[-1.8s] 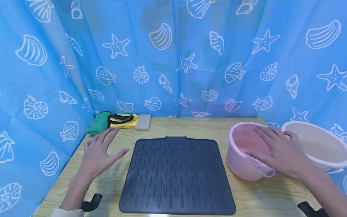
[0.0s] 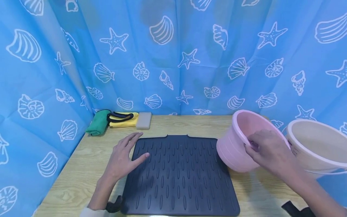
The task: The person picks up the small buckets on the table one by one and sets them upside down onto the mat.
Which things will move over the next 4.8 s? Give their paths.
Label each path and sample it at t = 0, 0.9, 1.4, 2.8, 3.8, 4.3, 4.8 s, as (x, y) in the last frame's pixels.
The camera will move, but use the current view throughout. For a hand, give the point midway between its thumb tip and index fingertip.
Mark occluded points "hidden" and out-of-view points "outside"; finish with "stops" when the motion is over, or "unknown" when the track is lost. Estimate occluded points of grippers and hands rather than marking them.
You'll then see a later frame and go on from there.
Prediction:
small pink bucket: (249, 142) (224, 137) (216, 138) (194, 139) (187, 136) (184, 134) (176, 133)
left hand: (149, 142) (155, 139) (161, 138) (174, 134) (172, 130) (169, 129) (162, 127)
right hand: (248, 145) (237, 138) (230, 138) (213, 135) (207, 133) (207, 134) (205, 136)

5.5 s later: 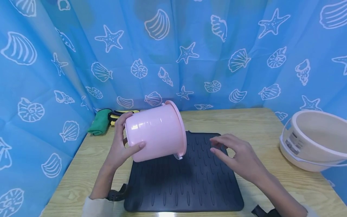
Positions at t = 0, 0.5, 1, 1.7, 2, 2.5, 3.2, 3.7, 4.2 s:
small pink bucket: (157, 132) (147, 135) (135, 137) (116, 140) (108, 140) (101, 145) (112, 143) (127, 145) (135, 144)
left hand: (142, 127) (132, 129) (122, 130) (103, 132) (97, 132) (95, 136) (109, 133) (124, 132) (134, 128)
right hand: (212, 144) (217, 151) (218, 156) (217, 165) (217, 167) (216, 173) (215, 181) stops

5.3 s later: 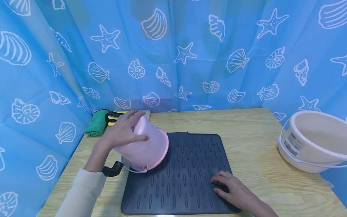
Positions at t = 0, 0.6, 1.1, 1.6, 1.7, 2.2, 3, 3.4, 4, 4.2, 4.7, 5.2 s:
left hand: (151, 124) (159, 126) (164, 127) (166, 128) (167, 128) (172, 129) (188, 161) (192, 172) (194, 180) (194, 182) (193, 186) (193, 186)
right hand: (213, 184) (213, 183) (213, 183) (213, 183) (213, 183) (214, 184) (214, 184) (213, 183) (213, 183) (217, 178) (232, 161) (244, 153)

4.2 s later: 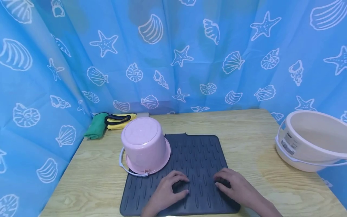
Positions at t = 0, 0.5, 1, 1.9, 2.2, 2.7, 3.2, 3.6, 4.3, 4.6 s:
small beige bucket with label: (312, 140) (312, 140) (312, 140) (312, 140) (312, 140) (312, 140) (311, 138) (296, 129) (268, 126) (258, 125)
right hand: (215, 179) (229, 161) (240, 153) (271, 135) (278, 130) (291, 133) (292, 135) (281, 130) (260, 127) (252, 127)

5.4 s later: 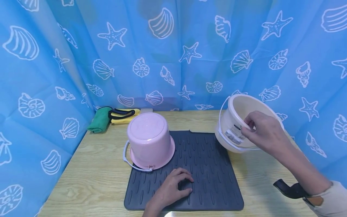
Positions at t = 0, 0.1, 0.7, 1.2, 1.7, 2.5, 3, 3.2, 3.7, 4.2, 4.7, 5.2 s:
small beige bucket with label: (248, 124) (245, 124) (229, 125) (223, 124) (221, 124) (221, 124) (222, 124) (220, 124) (217, 125) (215, 126) (213, 128) (212, 124)
left hand: (195, 183) (195, 183) (195, 183) (195, 183) (195, 183) (194, 162) (193, 134) (192, 127) (194, 121) (197, 122) (197, 121) (198, 115)
right hand: (244, 126) (243, 126) (239, 124) (239, 122) (240, 122) (241, 120) (243, 121) (241, 121) (239, 122) (238, 122) (238, 126) (238, 146)

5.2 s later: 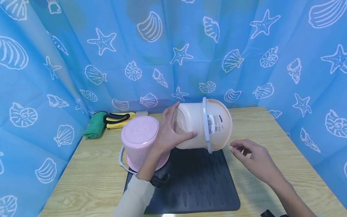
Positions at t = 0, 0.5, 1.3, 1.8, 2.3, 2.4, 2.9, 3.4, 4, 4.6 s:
small beige bucket with label: (202, 125) (200, 127) (196, 131) (196, 134) (195, 135) (195, 135) (195, 135) (196, 137) stops
left hand: (189, 116) (189, 116) (191, 116) (194, 117) (197, 116) (199, 116) (202, 116) (204, 117) (209, 118) (210, 117)
right hand: (231, 145) (221, 168) (214, 190) stops

